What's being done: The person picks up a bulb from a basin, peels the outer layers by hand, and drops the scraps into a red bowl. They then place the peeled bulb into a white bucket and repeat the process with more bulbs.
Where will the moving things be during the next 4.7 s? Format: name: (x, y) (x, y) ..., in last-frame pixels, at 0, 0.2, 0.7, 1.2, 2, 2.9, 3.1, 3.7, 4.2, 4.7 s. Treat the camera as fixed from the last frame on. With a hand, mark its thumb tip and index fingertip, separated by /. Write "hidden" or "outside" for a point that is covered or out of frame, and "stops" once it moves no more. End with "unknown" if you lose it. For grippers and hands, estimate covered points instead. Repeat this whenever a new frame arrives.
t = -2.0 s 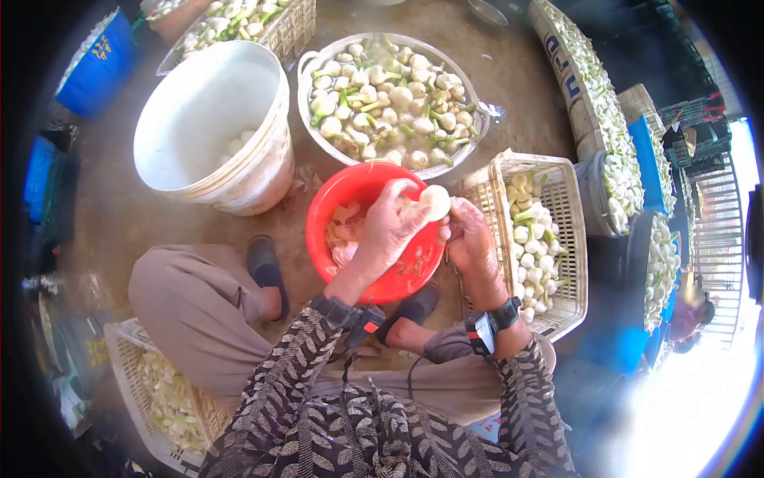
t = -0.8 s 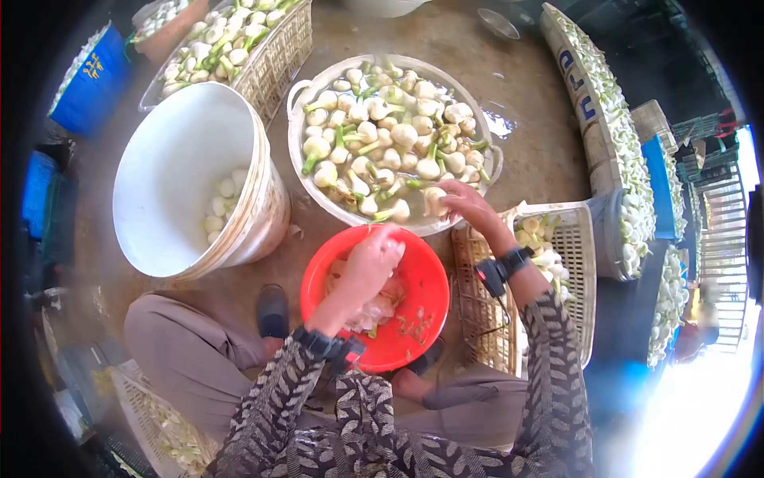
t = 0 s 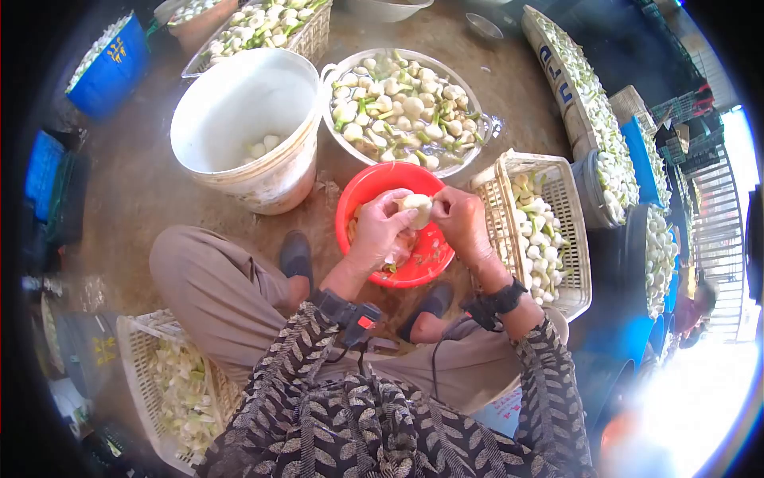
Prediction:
white garlic bulb: (415, 210) (409, 209) (417, 208) (398, 212) (412, 214) hidden hidden hidden hidden hidden
garlic bulb with green stem: hidden hidden hidden hidden hidden hidden hidden (430, 186) (423, 210) (400, 212)
left hand: (414, 207)/(413, 190) (398, 203)/(406, 189) (420, 212)/(414, 189) (393, 196)/(409, 193) (405, 194)/(421, 196) (414, 149)/(416, 146) (397, 145)/(398, 142) (431, 185)/(429, 175) (425, 214)/(423, 200) (388, 201)/(408, 197)
right hand: (440, 197)/(443, 205) (448, 211)/(446, 216) (436, 205)/(438, 211) (436, 203)/(432, 194) (441, 207)/(438, 209) (436, 162)/(431, 149) (425, 164)/(415, 150) (447, 182)/(444, 180) (443, 207)/(447, 212) (439, 203)/(434, 194)

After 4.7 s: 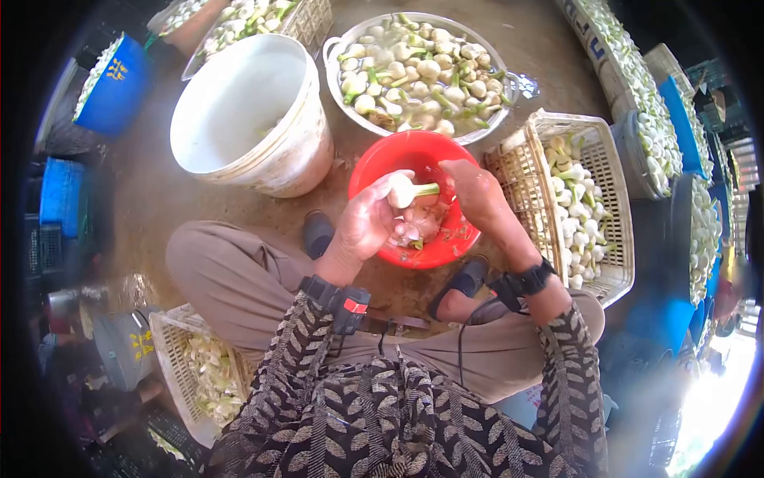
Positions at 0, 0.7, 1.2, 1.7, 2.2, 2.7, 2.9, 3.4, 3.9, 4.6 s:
garlic bulb with green stem: (403, 191) (425, 189) (414, 200) hidden hidden hidden hidden hidden hidden hidden
garlic bulb with green stem: hidden hidden hidden hidden (450, 128) (441, 147) (433, 161) (425, 195) (419, 195) (431, 194)
left hand: (386, 180)/(414, 172) (433, 199)/(436, 177) (423, 195)/(436, 181) (486, 125)/(488, 114) (401, 112)/(404, 108) (436, 143)/(435, 132) (433, 159)/(431, 142) (415, 194)/(421, 170) (416, 183)/(429, 173) (423, 187)/(442, 171)
right hand: (452, 176)/(445, 166) (450, 189)/(445, 191) (476, 162)/(467, 168) (473, 139)/(468, 127) (447, 124)/(446, 114) (461, 139)/(455, 140) (457, 154)/(452, 158) (459, 177)/(465, 187) (441, 196)/(446, 197) (451, 181)/(444, 185)

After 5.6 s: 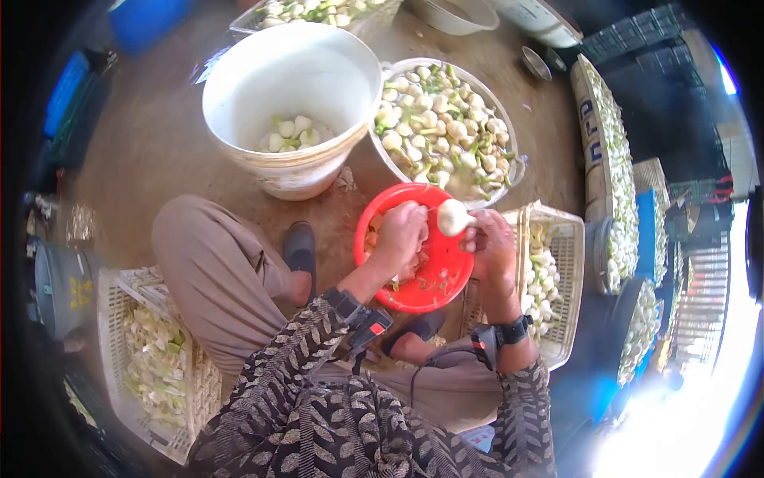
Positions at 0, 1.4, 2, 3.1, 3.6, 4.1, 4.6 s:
garlic bulb with green stem: hidden (444, 222) (439, 256) (451, 253) (450, 258) (458, 249) (431, 262)
left hand: (424, 209)/(424, 225) (451, 212)/(455, 212) (447, 250)/(446, 250) (456, 249)/(467, 236) (459, 253)/(454, 246) (456, 249)/(460, 230) (442, 232)/(447, 215)
right hand: (484, 209)/(474, 211) (456, 232)/(457, 232) (445, 274)/(448, 273) (466, 258)/(458, 252) (470, 254)/(460, 250) (476, 253)/(469, 253) (437, 268)/(436, 269)

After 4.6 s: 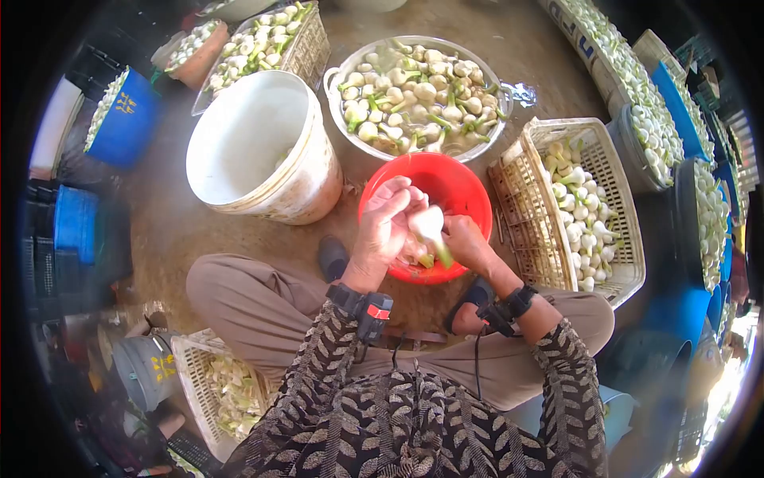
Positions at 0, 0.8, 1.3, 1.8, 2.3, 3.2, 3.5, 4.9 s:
garlic bulb with green stem: (429, 226) (417, 235) (412, 240) (410, 201) (425, 186) hidden hidden hidden
left hand: (404, 192)/(406, 174) (330, 170)/(334, 161) (327, 171)/(330, 165) (399, 190)/(413, 183) (412, 206)/(397, 201) (346, 184)/(352, 176) (348, 189)/(345, 181) (424, 164)/(417, 149)
right hand: (435, 229)/(437, 231) (411, 248)/(409, 248) (409, 225)/(401, 221) (435, 193)/(429, 183) (462, 174)/(457, 175) (418, 95)/(418, 95) (452, 120)/(452, 120) (438, 155)/(438, 147)

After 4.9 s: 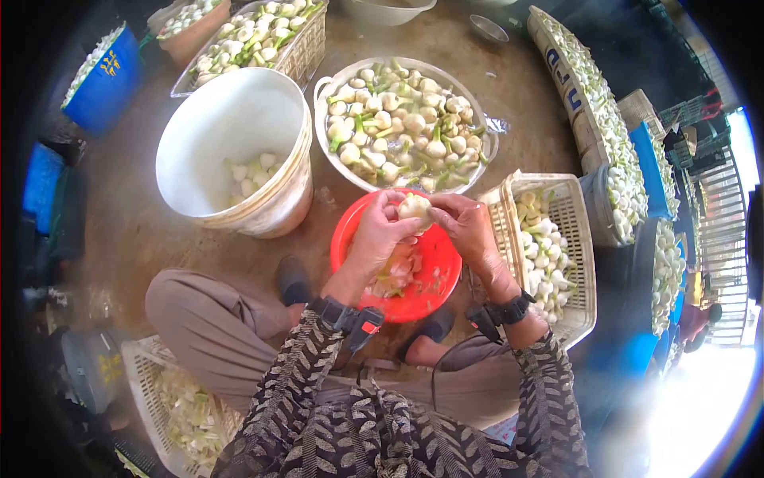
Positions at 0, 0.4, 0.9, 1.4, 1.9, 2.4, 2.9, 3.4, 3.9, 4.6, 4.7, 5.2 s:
garlic bulb with short stem: (414, 210) (418, 245) (401, 262) (404, 266) (411, 264) (407, 266) (236, 130) hidden hidden hidden hidden hidden
garlic bulb with long green stem: hidden hidden hidden hidden hidden hidden hidden (448, 162) (410, 239) (420, 274) (414, 271) (412, 263)
left hand: (419, 214)/(412, 195) (424, 252)/(413, 231) (390, 260)/(404, 244) (402, 253)/(417, 257) (420, 267)/(420, 237) (407, 264)/(418, 238) (294, 154)/(313, 142) (400, 166)/(403, 170) (413, 215)/(416, 224) (422, 270)/(430, 247) (419, 267)/(431, 240) (406, 264)/(422, 239)
right hand: (434, 207)/(433, 198) (444, 248)/(439, 243) (449, 243)/(446, 246) (423, 273)/(425, 268) (429, 262)/(426, 260) (457, 233)/(454, 234) (450, 176)/(442, 171) (445, 165)/(447, 166) (428, 236)/(426, 232) (441, 261)/(439, 264) (440, 263)/(437, 267) (440, 253)/(431, 256)

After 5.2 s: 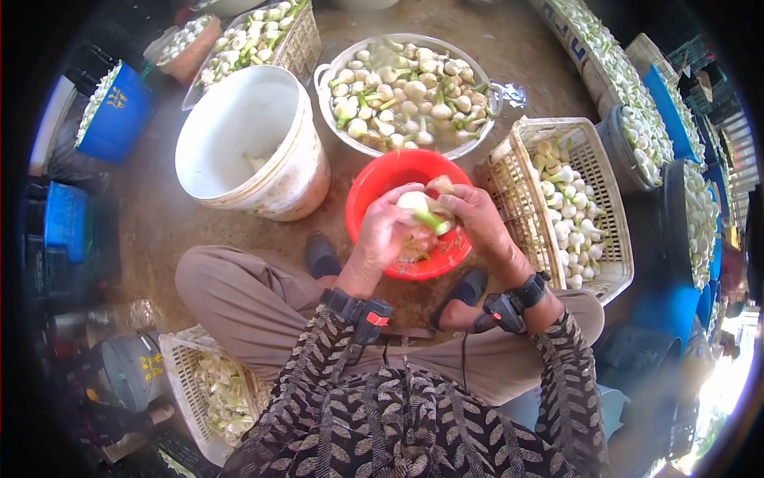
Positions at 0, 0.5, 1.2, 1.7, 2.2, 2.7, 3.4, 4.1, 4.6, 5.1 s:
garlic bulb with long green stem: (415, 208) (408, 203) (431, 205) (437, 211) (435, 205) (416, 198) (411, 190) (418, 191) (267, 121) (265, 131)
left hand: (406, 206)/(421, 183) (395, 193)/(407, 176) (432, 206)/(422, 187) (414, 204)/(420, 194) (397, 193)/(402, 192) (389, 176)/(399, 184) (378, 185)/(377, 186) (381, 185)/(390, 201) (407, 204)/(409, 195) (407, 167)/(408, 150)
right hand: (443, 195)/(436, 201) (430, 211)/(428, 182) (451, 179)/(452, 192) (446, 185)/(450, 197) (452, 192)/(450, 191) (434, 190)/(427, 185) (432, 182)/(425, 173) (441, 188)/(433, 178) (397, 81)/(389, 76) (433, 139)/(434, 137)

